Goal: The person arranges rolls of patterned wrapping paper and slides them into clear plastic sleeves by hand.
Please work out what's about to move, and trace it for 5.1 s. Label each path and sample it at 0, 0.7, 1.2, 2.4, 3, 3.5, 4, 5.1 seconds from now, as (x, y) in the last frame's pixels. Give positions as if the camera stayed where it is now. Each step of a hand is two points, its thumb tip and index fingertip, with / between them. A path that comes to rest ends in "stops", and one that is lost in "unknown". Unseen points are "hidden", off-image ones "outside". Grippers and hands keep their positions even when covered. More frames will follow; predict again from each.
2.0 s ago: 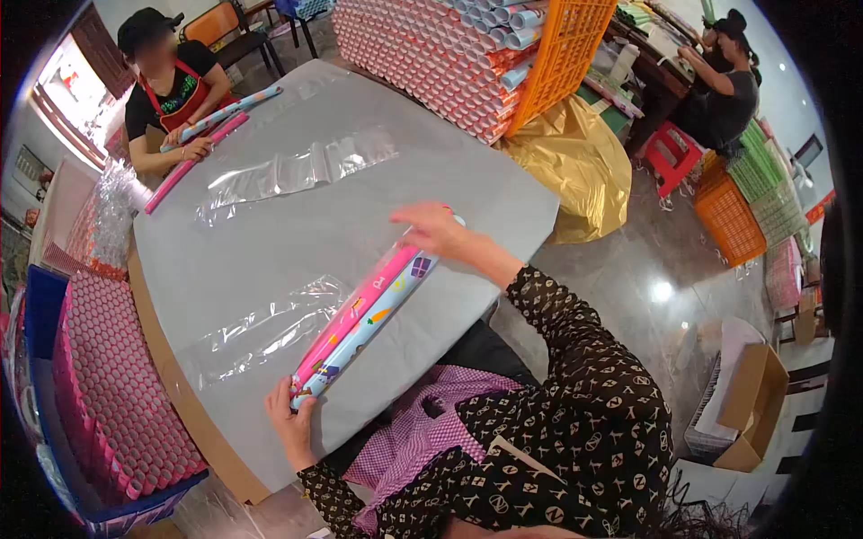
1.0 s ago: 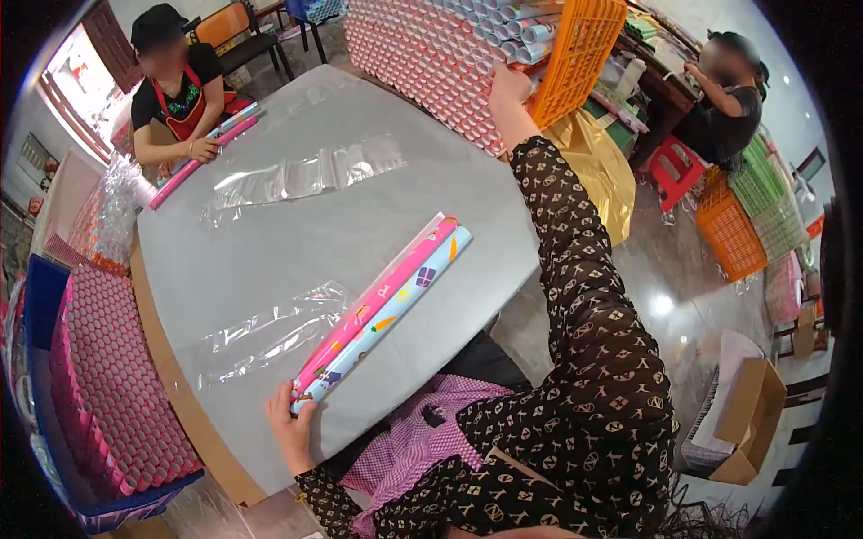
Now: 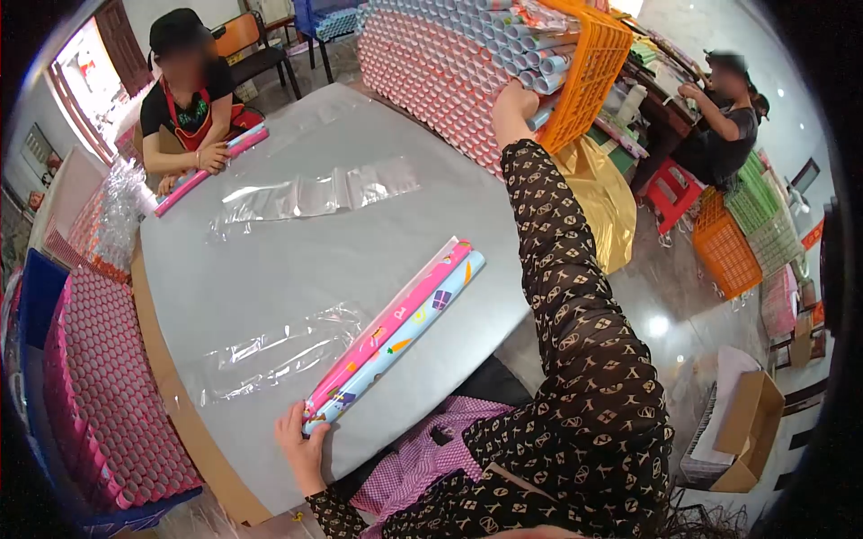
orange patterned wrapping paper roll: hidden hidden (515, 92) (506, 101) (503, 106) (502, 105) (490, 109) (500, 106)
right hand: (514, 78)/(509, 88) (514, 88)/(520, 95) (492, 122)/(494, 126) (517, 100)/(491, 101) (490, 95)/(483, 94) (497, 107)/(486, 107) (499, 97)/(489, 90) (504, 94)/(493, 93)

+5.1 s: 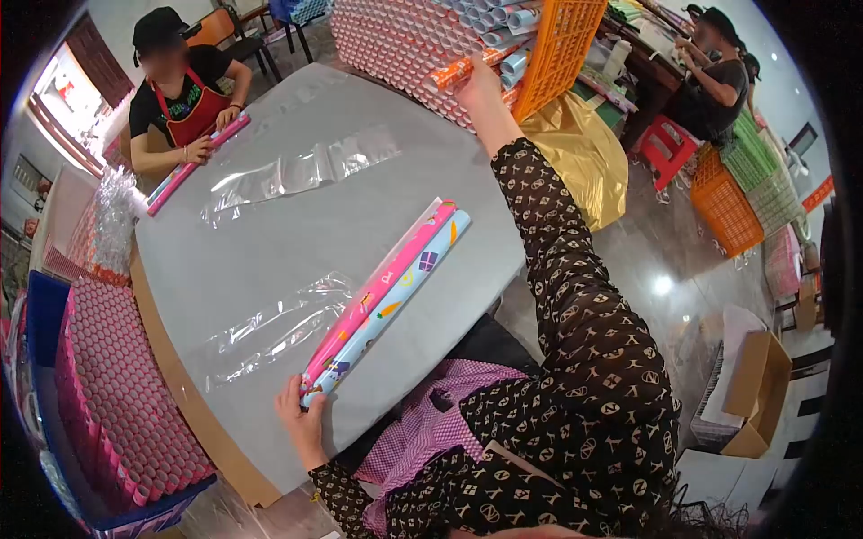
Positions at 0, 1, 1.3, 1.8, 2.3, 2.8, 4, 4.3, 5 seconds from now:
orange patterned wrapping paper roll: (471, 63) (455, 69) (462, 67) (457, 68) (463, 66) (467, 67) (414, 84) (404, 100) (394, 150)
right hand: (474, 52)/(464, 52) (479, 61)/(469, 70) (489, 54)/(490, 53) (472, 38)/(476, 40) (484, 63)/(482, 69) (473, 50)/(465, 52) (416, 83)/(399, 84) (402, 103)/(377, 105) (374, 169)/(353, 171)

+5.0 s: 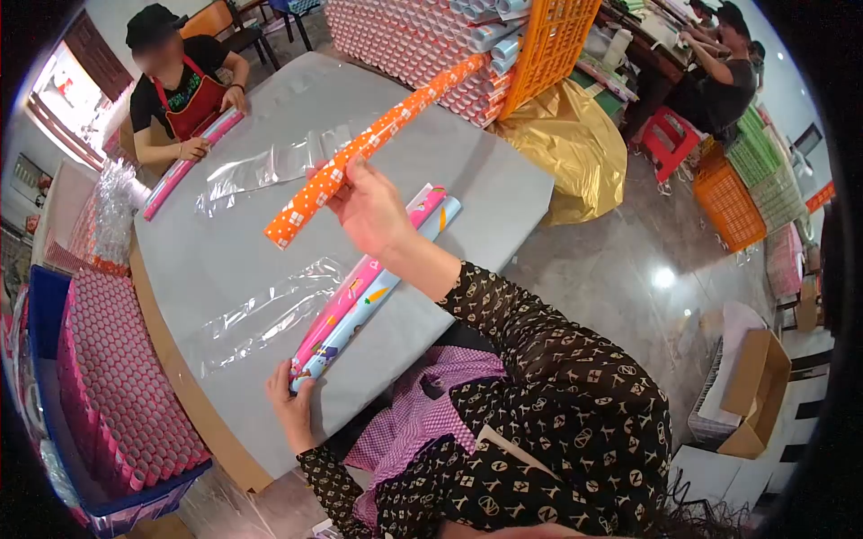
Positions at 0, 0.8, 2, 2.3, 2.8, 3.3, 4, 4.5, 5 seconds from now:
orange patterned wrapping paper roll: (375, 136) (362, 175) (408, 292) (401, 298) (392, 305) (378, 317) (381, 315) (389, 306) (392, 307)
pink patterned wrapping paper roll: (361, 276) (346, 297) (353, 286) (348, 291) (346, 292) (350, 291) (354, 287) (369, 276) (370, 277)
light blue patterned wrapping paper roll: (375, 294) (359, 316) (367, 300) (363, 304) (364, 303) (366, 301) (369, 299) (379, 291) (381, 291)
left hand: (306, 384)/(288, 362) (313, 382)/(291, 363) (319, 376)/(291, 355) (318, 377)/(291, 355) (306, 374)/(293, 355) (305, 372)/(294, 354) (346, 393)/(299, 351) (345, 382)/(302, 349) (342, 381)/(301, 349)
right hand: (354, 156)/(334, 159) (365, 239)/(357, 245) (463, 235)/(442, 230) (456, 242)/(433, 236) (447, 254)/(425, 247) (441, 258)/(422, 249) (440, 256)/(425, 245) (443, 253)/(428, 240) (412, 215)/(393, 196)

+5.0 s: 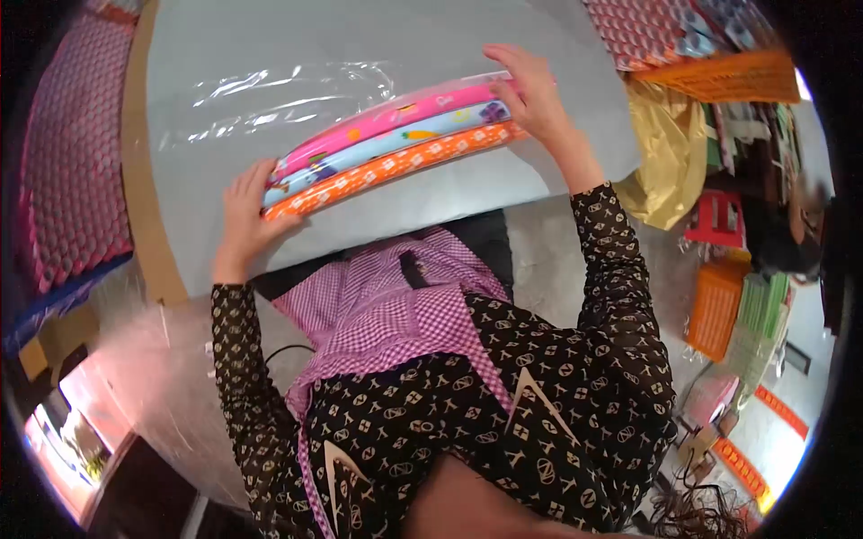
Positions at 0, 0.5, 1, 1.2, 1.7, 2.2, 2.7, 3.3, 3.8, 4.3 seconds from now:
orange patterned wrapping paper roll: (402, 163) (425, 157) (417, 156) (410, 156) (405, 160) (411, 159) (413, 158) (430, 153) (445, 148) (433, 153)
pink patterned wrapping paper roll: (398, 117) (403, 114) (381, 121) (373, 123) (366, 126) (373, 124) (375, 125) (403, 114) (431, 107) (419, 111)
light blue patterned wrapping paper roll: (401, 139) (419, 129) (396, 139) (390, 141) (383, 145) (389, 142) (389, 142) (413, 134) (436, 127) (426, 131)
left hand: (299, 218)/(271, 160) (299, 220)/(272, 160) (295, 220)/(262, 159) (180, 222)/(201, 174) (231, 207)/(238, 155) (220, 201)/(241, 153) (204, 208)/(234, 153) (316, 211)/(276, 157) (315, 207)/(284, 158) (303, 114)/(306, 90)
right hand: (494, 83)/(489, 49) (351, 208)/(299, 139) (333, 210)/(287, 154) (329, 210)/(286, 154) (329, 210)/(284, 150) (331, 206)/(286, 150) (332, 206)/(286, 151) (330, 212)/(291, 151) (318, 210)/(295, 155) (317, 211)/(295, 152)

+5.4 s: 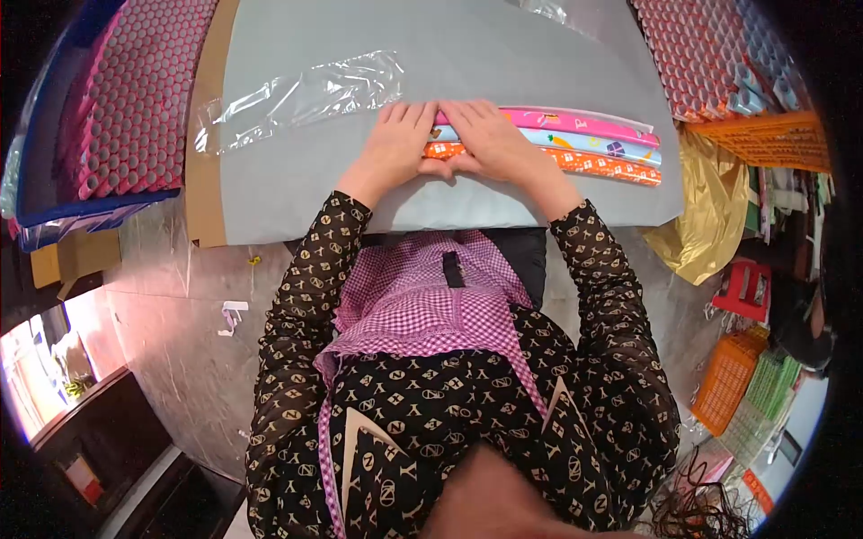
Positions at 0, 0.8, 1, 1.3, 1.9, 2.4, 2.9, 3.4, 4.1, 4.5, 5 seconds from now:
left hand: (448, 175)/(436, 101) (451, 165)/(435, 104) (451, 158)/(432, 106) (415, 92)/(395, 76) (370, 85)/(375, 90) (389, 99)/(392, 106) (411, 111)/(404, 108) (388, 89)/(386, 88) (384, 113)/(377, 110) (375, 101)/(369, 98) (375, 97)/(368, 96)
right hand: (452, 165)/(445, 105) (448, 162)/(443, 105) (450, 156)/(444, 107) (449, 158)/(445, 108) (447, 158)/(444, 109) (448, 158)/(439, 102) (451, 157)/(428, 105) (450, 158)/(431, 114) stops

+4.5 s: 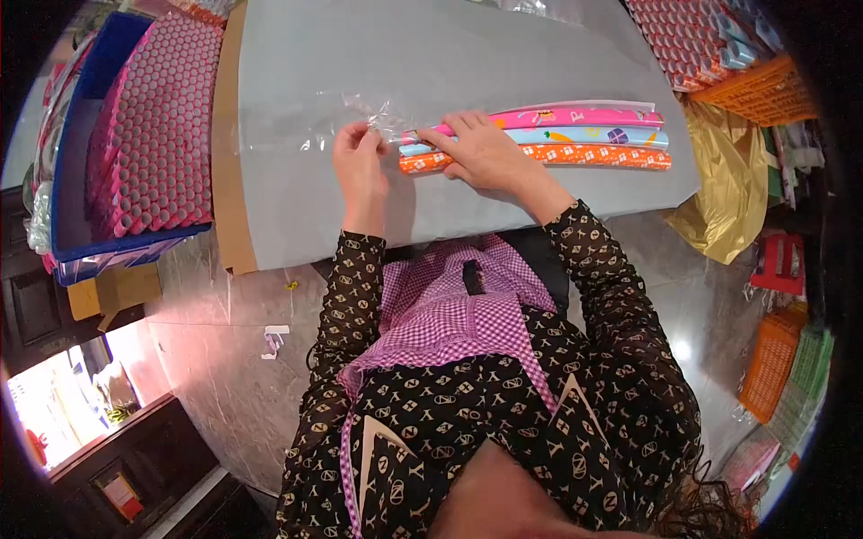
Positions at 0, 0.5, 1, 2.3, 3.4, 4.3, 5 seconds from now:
clear plastic sleeve: (313, 127) (314, 125) (294, 119) (307, 123) (311, 157) (319, 162) (317, 162)
left hand: (374, 126)/(369, 124) (372, 123)/(367, 123) (351, 109)/(351, 109) (392, 134)/(386, 134) (399, 136)/(392, 138) (404, 157)/(401, 148) (409, 160)/(393, 134)

